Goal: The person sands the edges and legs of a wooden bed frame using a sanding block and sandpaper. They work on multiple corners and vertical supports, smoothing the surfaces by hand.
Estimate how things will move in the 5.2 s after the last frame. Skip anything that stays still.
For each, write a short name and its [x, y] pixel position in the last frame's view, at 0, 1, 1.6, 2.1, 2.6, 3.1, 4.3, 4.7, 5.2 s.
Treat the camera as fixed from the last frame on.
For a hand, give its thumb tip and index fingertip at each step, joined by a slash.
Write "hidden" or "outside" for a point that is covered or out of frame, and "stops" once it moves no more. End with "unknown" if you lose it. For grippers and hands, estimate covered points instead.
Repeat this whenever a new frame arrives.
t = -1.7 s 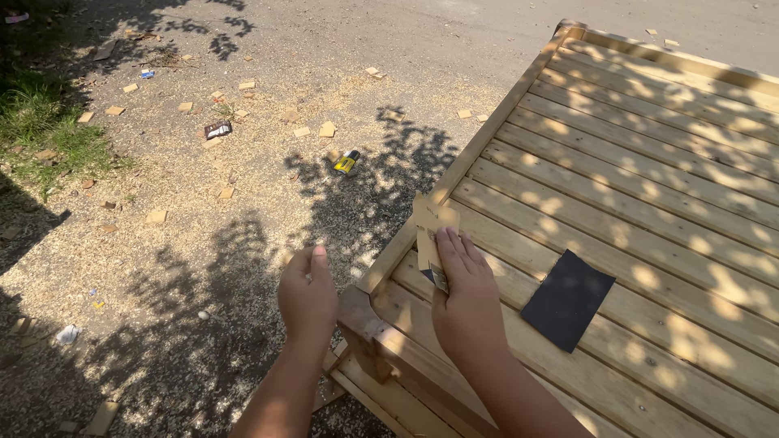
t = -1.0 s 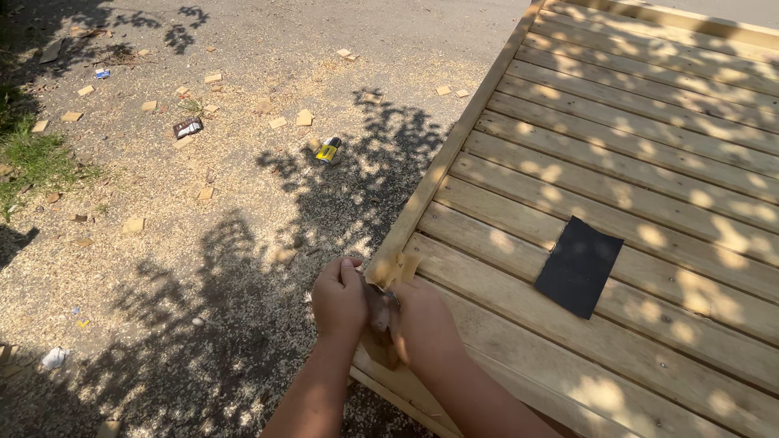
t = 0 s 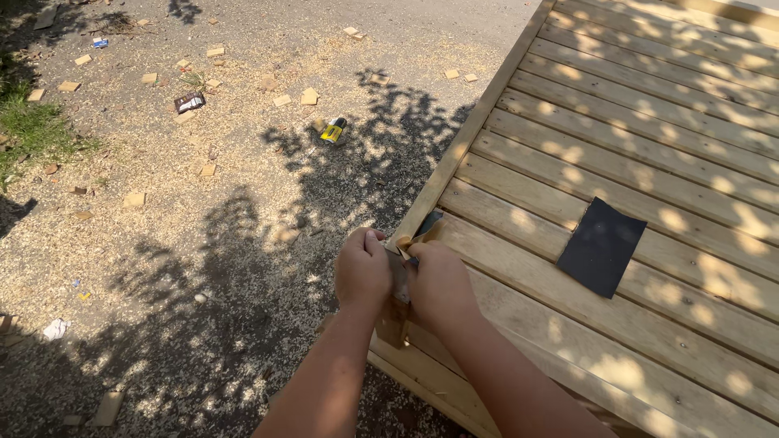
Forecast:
black sandpaper sheet with tan backing: [420, 236] [426, 260] [413, 247] [424, 253] [423, 251] [468, 273] [378, 284] [362, 284] [343, 258]
left hand: [370, 234]/[381, 240] [369, 234]/[380, 240] [371, 231]/[380, 237] [371, 233]/[380, 238] [372, 234]/[381, 240] [375, 233]/[379, 230] [390, 263]/[387, 234] [368, 272]/[363, 249] [304, 246]/[289, 227]
right hand: [409, 265]/[410, 255] [435, 297]/[422, 283] [413, 295]/[425, 285] [414, 314]/[436, 297] [434, 292]/[426, 285] [497, 302]/[478, 299] [407, 262]/[402, 216] [410, 262]/[401, 213] [370, 269]/[364, 262]

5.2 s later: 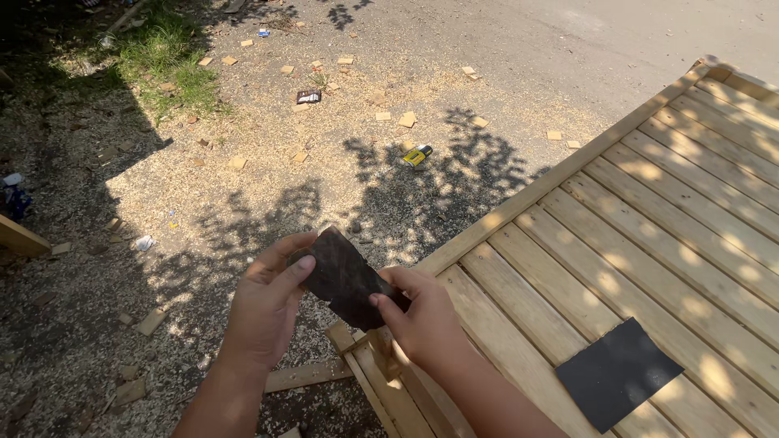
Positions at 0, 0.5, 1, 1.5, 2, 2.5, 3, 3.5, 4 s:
black sandpaper sheet with tan backing: [348, 280] [369, 292] [371, 296] [378, 314] [387, 299] [378, 310] [393, 305] [408, 281] [408, 290]
left hand: [315, 257]/[310, 236] [364, 302]/[361, 283] [382, 287]/[387, 289] [379, 309]/[385, 280] [384, 313]/[387, 287] [397, 349]/[417, 316] [406, 342]/[420, 318] [425, 294]/[432, 270] [405, 324]/[413, 313]
right hand: [371, 299]/[369, 290] [414, 285]/[423, 246] [411, 296]/[430, 253] [413, 296]/[428, 252] [416, 295]/[427, 250] [440, 288]/[437, 252] [438, 291]/[431, 261] [401, 376]/[469, 308] [390, 351]/[466, 305]

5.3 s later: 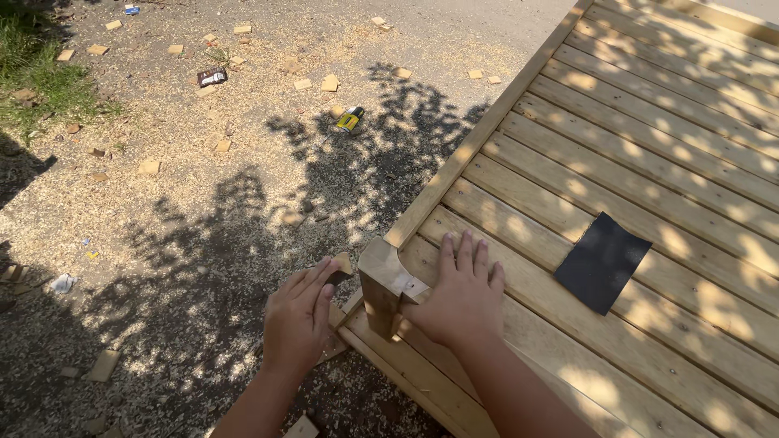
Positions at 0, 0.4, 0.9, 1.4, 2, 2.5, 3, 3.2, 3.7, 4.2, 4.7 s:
black sandpaper sheet with tan backing: [337, 270] [359, 264] [389, 285] [348, 258] [369, 284] [364, 254] [349, 228] [363, 266] [352, 291] [358, 260] [349, 252]
left hand: [340, 286]/[343, 264] [363, 273]/[378, 262] [380, 281]/[356, 257] [356, 266]/[346, 247] [362, 278]/[337, 257] [364, 264]/[357, 244] [352, 243]/[346, 229] [366, 266]/[365, 246] [348, 266]/[370, 277] [351, 263]/[373, 261] [345, 281]/[370, 276]
right hand: [401, 307]/[451, 233] [411, 289]/[431, 241] [408, 282]/[387, 255] [396, 282]/[380, 257] [396, 285]/[380, 257] [397, 285]/[382, 258] [395, 286]/[379, 260] [396, 286]/[382, 260] [393, 304]/[415, 256] stops

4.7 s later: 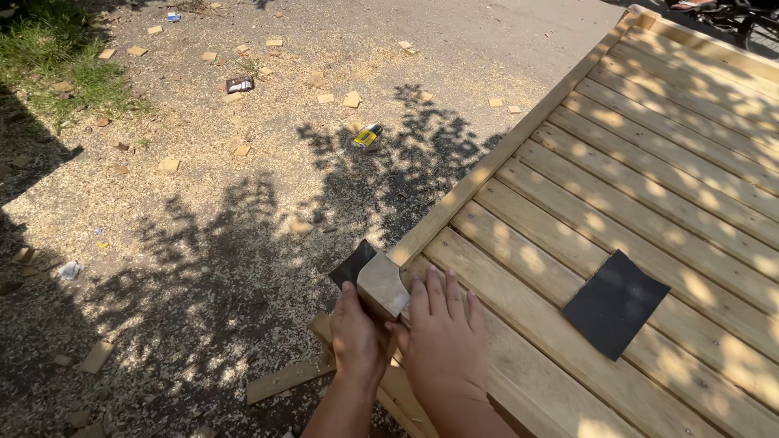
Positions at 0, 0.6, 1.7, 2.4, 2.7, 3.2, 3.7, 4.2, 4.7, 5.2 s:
black sandpaper sheet with tan backing: [353, 268] [343, 290] [316, 276] [376, 247] [427, 236] [433, 256] [494, 232] [477, 333] [438, 394] [395, 391]
left hand: [345, 297]/[372, 294] [345, 298]/[369, 296] [305, 282]/[318, 303] [397, 215]/[382, 230] [445, 218]/[428, 224] [449, 236]/[444, 231] [492, 200]/[488, 203] [507, 289]/[522, 278] [427, 319]/[469, 307] [383, 348]/[432, 313]
right hand: [393, 324]/[419, 276] [389, 318]/[414, 272] [390, 318]/[413, 269] [401, 236]/[400, 243] [447, 229]/[450, 217] [458, 240]/[451, 248] [529, 242]/[527, 244] [484, 363]/[524, 356] [382, 377]/[418, 391] [408, 388]/[439, 405]

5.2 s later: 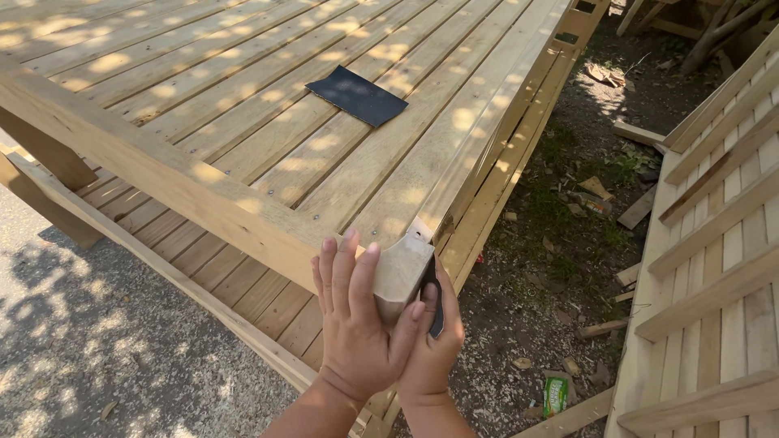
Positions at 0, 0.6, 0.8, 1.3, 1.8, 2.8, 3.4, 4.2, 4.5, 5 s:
black sandpaper sheet with tan backing: [435, 292] [466, 211] [453, 240] [432, 276] [432, 255] [431, 259] [462, 178] [426, 294] [427, 282] [448, 241]
left hand: [409, 295]/[367, 239] [427, 254]/[391, 223] [430, 244]/[392, 216] [430, 245]/[396, 218] [390, 249]/[393, 225] [391, 249]/[396, 227] [387, 247]/[397, 224] [386, 251]/[395, 230] stops
right hand: [431, 276]/[437, 246] [453, 213]/[451, 197] [442, 233]/[440, 218] [427, 272]/[428, 260] [422, 268]/[433, 233] [408, 287]/[418, 252] [449, 210]/[451, 170] [426, 289]/[425, 259] [423, 283]/[428, 257] [436, 254]/[434, 235]

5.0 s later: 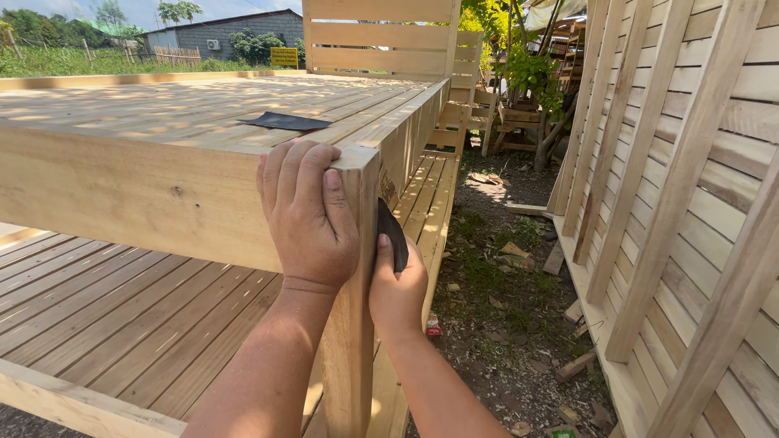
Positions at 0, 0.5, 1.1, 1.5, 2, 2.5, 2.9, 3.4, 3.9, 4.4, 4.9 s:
black sandpaper sheet with tan backing: [391, 227] [399, 221] [400, 194] [393, 265] [383, 234] [388, 178] [382, 184] [376, 304] [377, 325] [369, 329] [379, 328]
left hand: [331, 172]/[335, 155] [338, 173]/[341, 153] [339, 174]/[339, 154] [340, 174]/[341, 152] [331, 175]/[336, 157] [325, 173]/[331, 158] [309, 176]/[321, 156] [329, 227]/[297, 177] [325, 330]/[319, 304] [316, 336]/[336, 351] [319, 344]/[336, 331]
right hand: [382, 240]/[377, 230] [388, 221]/[386, 205] [391, 192]/[389, 184] [392, 271]/[381, 261] [378, 220]/[384, 183] [384, 170]/[386, 133] [381, 179]/[379, 138] [374, 286]/[378, 256] [371, 309]/[379, 278] [367, 320]/[380, 288] [382, 344]/[381, 315]

